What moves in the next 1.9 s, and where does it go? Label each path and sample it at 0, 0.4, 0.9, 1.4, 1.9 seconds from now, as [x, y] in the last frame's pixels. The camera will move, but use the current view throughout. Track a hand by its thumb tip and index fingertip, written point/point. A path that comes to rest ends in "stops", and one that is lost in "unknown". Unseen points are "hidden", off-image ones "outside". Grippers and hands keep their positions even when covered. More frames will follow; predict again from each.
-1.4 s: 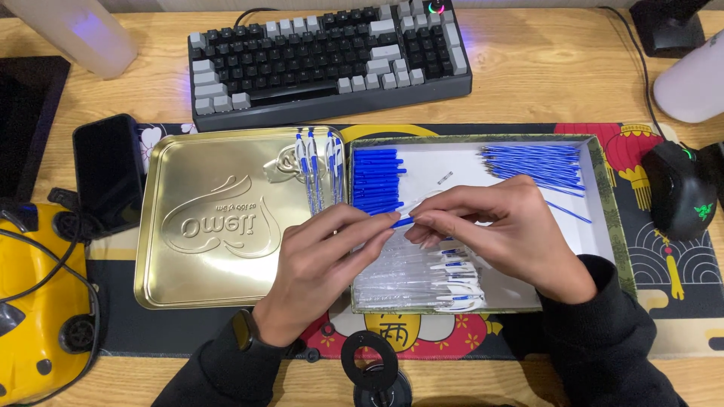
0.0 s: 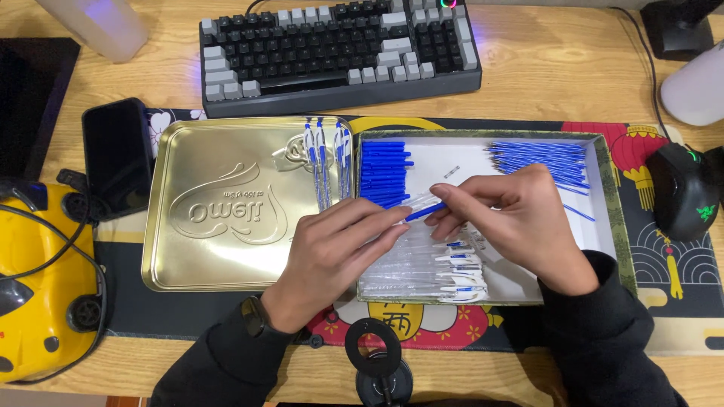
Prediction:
blue plastic pen plunger: [425, 211] [417, 219] [416, 232] [415, 245] [414, 260]
clear pen barrel with white clip: hidden hidden [386, 230] [381, 231] [383, 259]
left hand: [404, 228]/[407, 208] [403, 232]/[403, 215] [404, 240]/[406, 213] [401, 241]/[400, 215] [416, 280]/[405, 241]
right hand: [431, 193]/[434, 226] [419, 212]/[420, 235] [410, 233]/[405, 231] [404, 236]/[400, 235] [414, 247]/[403, 249]

